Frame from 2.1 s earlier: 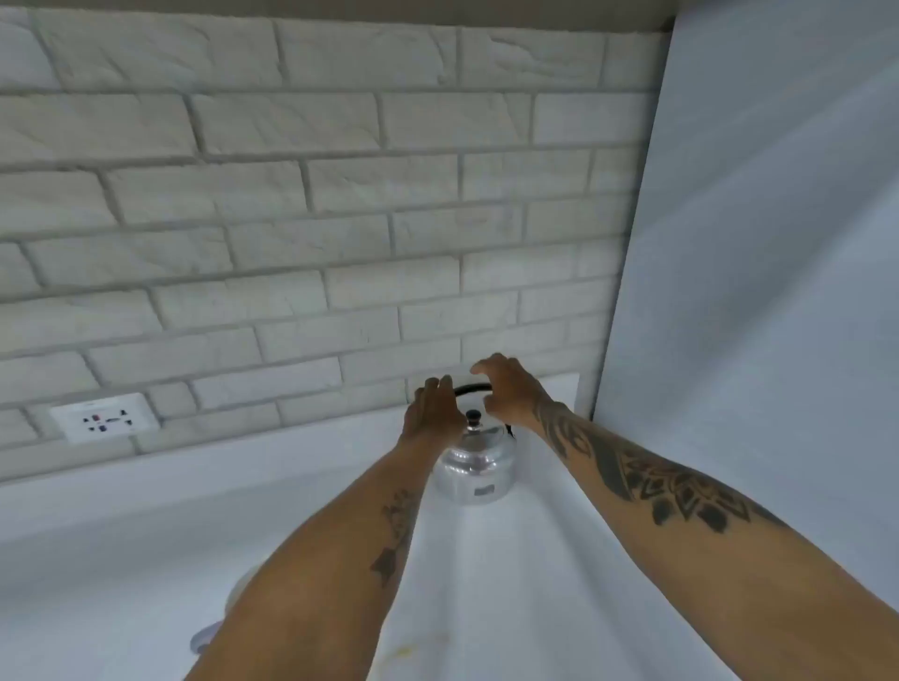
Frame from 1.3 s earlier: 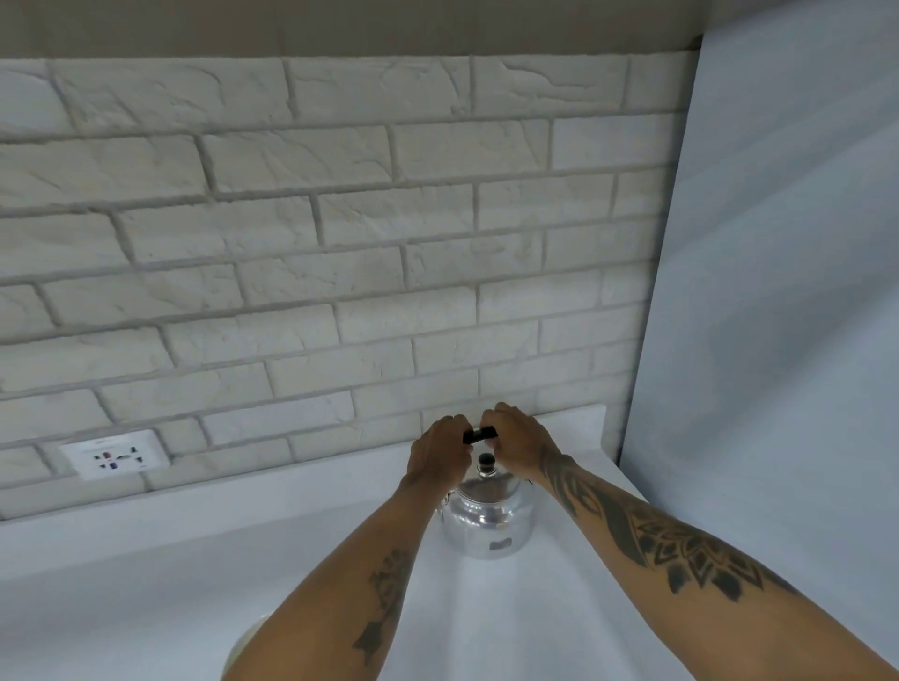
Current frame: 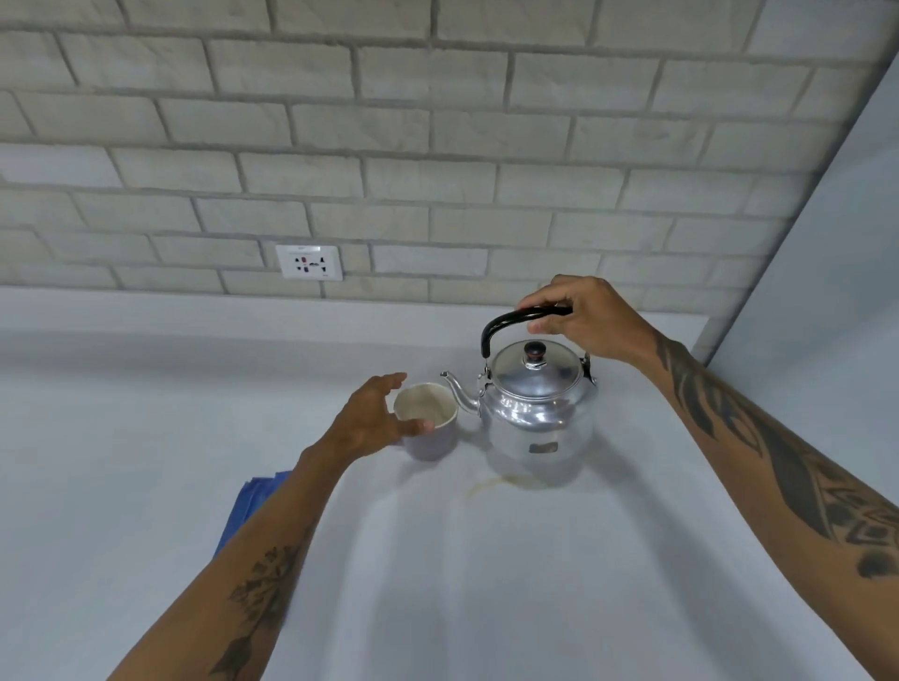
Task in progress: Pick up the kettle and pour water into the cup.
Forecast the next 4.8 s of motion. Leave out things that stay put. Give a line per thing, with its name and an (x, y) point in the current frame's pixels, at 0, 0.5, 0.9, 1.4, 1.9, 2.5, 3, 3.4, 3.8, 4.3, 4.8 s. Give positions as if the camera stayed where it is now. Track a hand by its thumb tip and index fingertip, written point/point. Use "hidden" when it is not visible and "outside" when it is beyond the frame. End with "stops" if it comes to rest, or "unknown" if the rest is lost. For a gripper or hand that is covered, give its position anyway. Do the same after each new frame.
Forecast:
silver kettle with black handle: (537, 413) (544, 410) (543, 393) (548, 380) (549, 379) (551, 375) (554, 372) (554, 368) (554, 364) (551, 390) (536, 410)
left hand: (430, 433)/(407, 381) (419, 436)/(404, 399) stops
right hand: (527, 327)/(517, 308) (506, 329)/(486, 311) (486, 320)/(469, 307) (481, 319)/(464, 307) (481, 319)/(464, 307) (479, 317)/(462, 307) (477, 315)/(460, 307) (474, 313)/(459, 306) (473, 309)/(457, 302) (496, 327)/(476, 313) (525, 334)/(514, 318)

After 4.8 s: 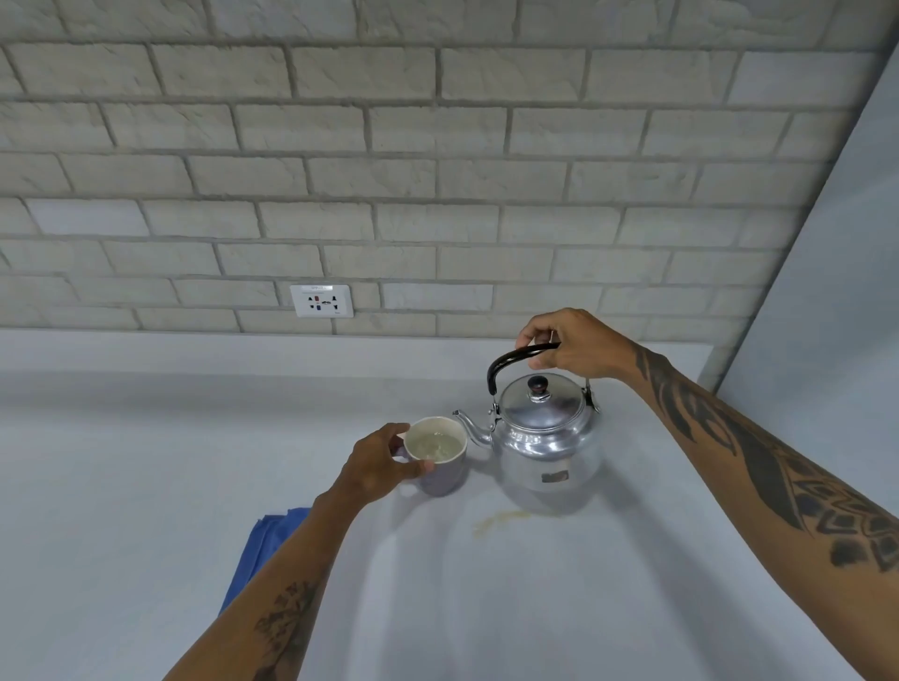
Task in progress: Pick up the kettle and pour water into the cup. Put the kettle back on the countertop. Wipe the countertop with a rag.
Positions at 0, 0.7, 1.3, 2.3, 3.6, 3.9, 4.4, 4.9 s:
silver kettle with black handle: (545, 442) (565, 432) (597, 404) (596, 403) (588, 403) stops
blue folded rag: (267, 550) (267, 550) (267, 550) (267, 550) (267, 550) (267, 550) (240, 618) (440, 608)
left hand: (433, 469)/(413, 432) (550, 363)/(547, 343) (591, 342)/(591, 331) (585, 350)/(589, 349) (429, 442)/(455, 422) (310, 539)/(323, 518) (329, 562)/(336, 534) (503, 607)/(486, 558)
right hand: (531, 368)/(520, 352) (565, 355)/(562, 339) (613, 344)/(603, 329) (617, 349)/(604, 341) (478, 417)/(465, 391) (388, 528)/(369, 528) (382, 571)/(369, 559) (486, 574)/(473, 551)

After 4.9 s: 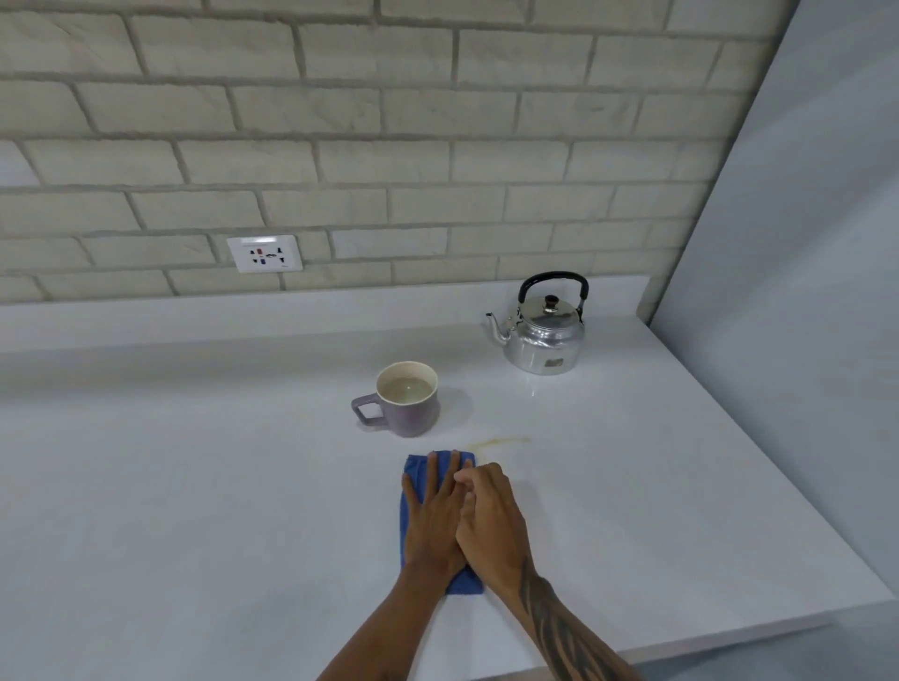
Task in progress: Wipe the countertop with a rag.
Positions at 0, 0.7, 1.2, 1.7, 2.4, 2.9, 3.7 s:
blue folded rag: (440, 522) (502, 501) (476, 456) (518, 436) (403, 534) (383, 531) (233, 554)
left hand: (485, 522)/(464, 484) (350, 491)/(348, 471) (325, 502)/(324, 471) (325, 501)/(323, 471) (339, 496)/(331, 464) (428, 515)/(406, 486) (287, 524)/(266, 485)
right hand: (470, 494)/(455, 477) (502, 482)/(511, 480) (457, 449)/(464, 429) (498, 421)/(509, 397) (381, 501)/(393, 467) (458, 464)/(451, 441) (480, 455)/(468, 433)

